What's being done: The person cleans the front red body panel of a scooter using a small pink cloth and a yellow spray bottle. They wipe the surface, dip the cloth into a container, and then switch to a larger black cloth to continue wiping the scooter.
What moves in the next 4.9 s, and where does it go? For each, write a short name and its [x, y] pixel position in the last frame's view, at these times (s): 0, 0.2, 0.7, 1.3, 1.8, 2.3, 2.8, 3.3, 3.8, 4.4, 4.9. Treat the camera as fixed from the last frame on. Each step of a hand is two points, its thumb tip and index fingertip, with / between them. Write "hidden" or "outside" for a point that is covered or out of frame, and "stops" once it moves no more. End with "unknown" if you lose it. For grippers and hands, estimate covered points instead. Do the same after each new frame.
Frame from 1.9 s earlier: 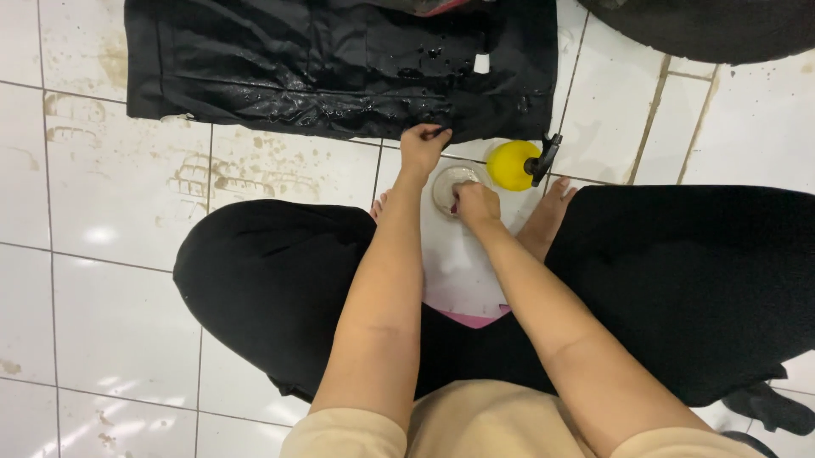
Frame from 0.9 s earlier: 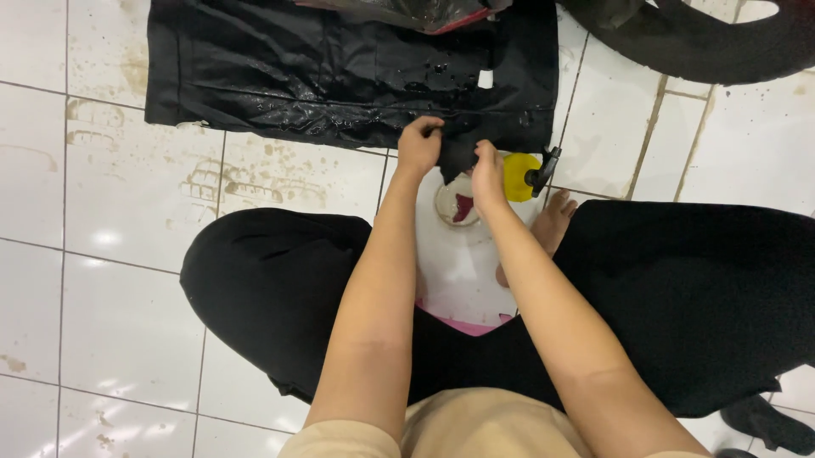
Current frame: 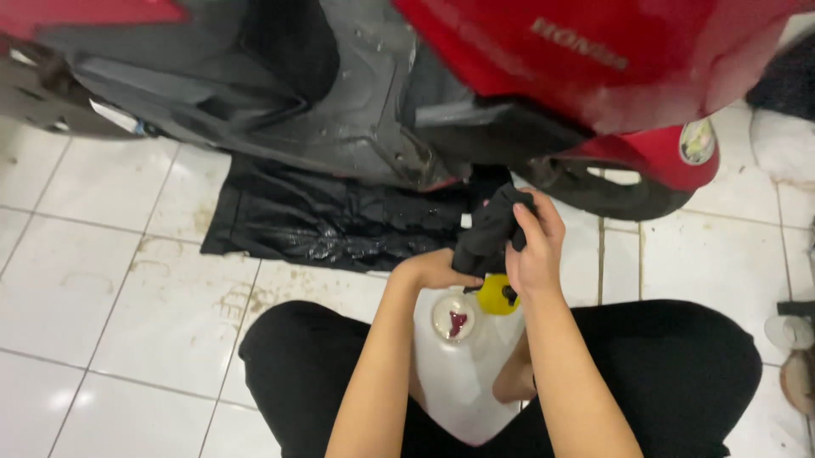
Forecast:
black wiping cloth: [490, 232] [535, 192] [593, 19] outside outside outside outside outside outside outside outside
left hand: [486, 284]/[475, 277] [501, 247]/[498, 228] [533, 135]/[538, 148] [488, 105]/[489, 86] [394, 185]/[390, 177] [379, 188]/[372, 183] [379, 191]/[370, 188] [376, 192]/[364, 187] stops
right hand: [516, 203]/[513, 194] [593, 168]/[608, 133] outside unknown

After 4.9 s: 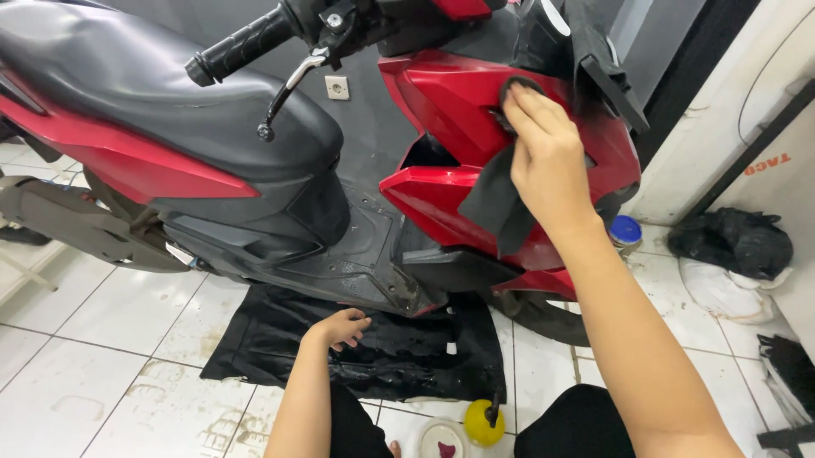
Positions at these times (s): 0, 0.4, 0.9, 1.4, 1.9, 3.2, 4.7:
black wiping cloth: [503, 181] [541, 198] [554, 236] [547, 240] [530, 224] [478, 173] [488, 161]
right hand: [523, 123]/[501, 100] [558, 153]/[539, 120] [580, 204]/[568, 176] [574, 208]/[562, 183] [532, 192]/[527, 174] [385, 160]/[397, 99] [453, 87]/[453, 52]

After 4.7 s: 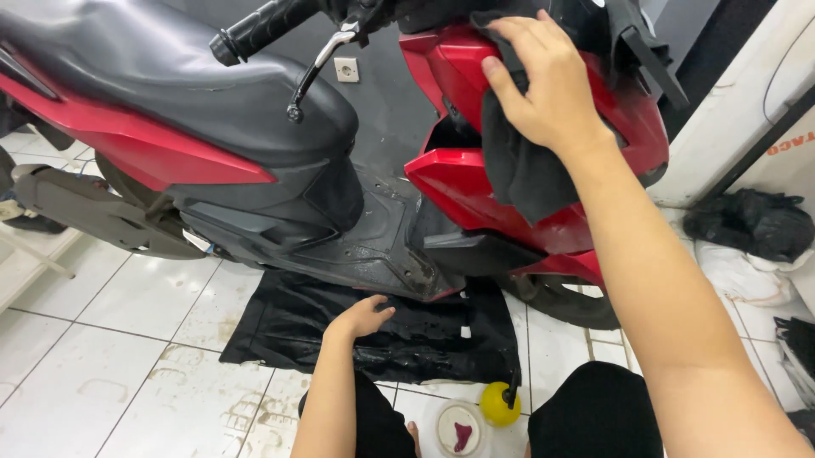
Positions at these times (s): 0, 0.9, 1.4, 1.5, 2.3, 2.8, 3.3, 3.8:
black wiping cloth: [522, 140] [522, 141] [512, 143] [503, 145] [501, 144] [498, 155] stops
right hand: [489, 62]/[487, 25] [489, 73]/[485, 32] [499, 57]/[489, 29] [481, 61]/[471, 30] [482, 52]/[473, 28] [485, 91]/[468, 93] [520, 80]/[502, 55] [509, 75]/[488, 49]

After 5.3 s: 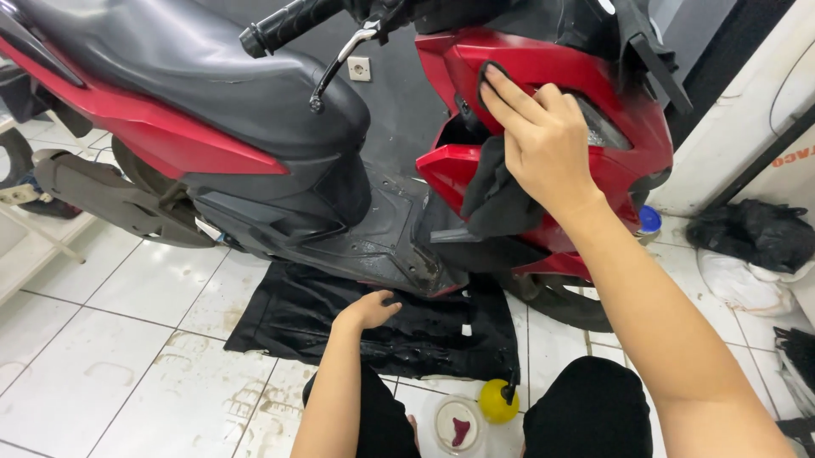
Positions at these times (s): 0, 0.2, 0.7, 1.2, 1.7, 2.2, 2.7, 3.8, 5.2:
black wiping cloth: [497, 172] [488, 164] [520, 188] [477, 216] [485, 204] [495, 186] [543, 227] [591, 221] [508, 238]
left hand: [399, 303]/[389, 293] [400, 304]/[390, 294] [399, 302]/[388, 292] [400, 304]/[391, 295] [394, 305]/[384, 296] [400, 305]/[390, 297] [398, 304]/[387, 296] [402, 304]/[390, 294] [420, 293]/[415, 282]
right hand: [513, 109]/[484, 87] [494, 94]/[466, 59] [557, 145]/[536, 113] [446, 163]/[431, 139] [452, 180]/[438, 148] [456, 188]/[467, 147] [573, 191]/[569, 164] [557, 218]/[625, 194] [484, 254]/[491, 226]

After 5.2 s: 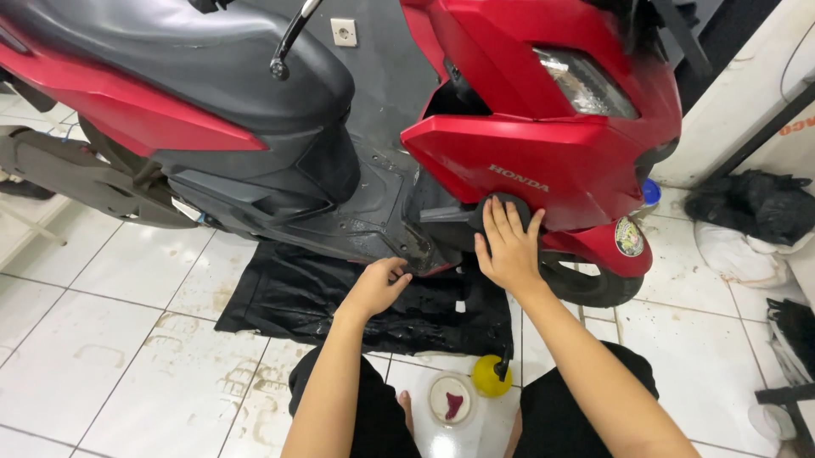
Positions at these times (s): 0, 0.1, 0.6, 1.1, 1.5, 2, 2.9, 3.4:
black wiping cloth: [502, 216] [491, 215] [429, 155] [567, 205] [507, 187] [433, 206] [535, 174] [449, 208]
left hand: [409, 275]/[404, 263] [409, 278]/[403, 265] [404, 287]/[394, 276] [394, 288]/[384, 276] [394, 288]/[385, 278] [393, 289]/[384, 279] stops
right hand: [477, 233]/[484, 203] [460, 230]/[466, 197] [389, 164]/[382, 120] [605, 158]/[592, 134] [512, 137]/[495, 122] [402, 145]/[394, 137] [486, 169]/[502, 129] [390, 157]/[365, 145]

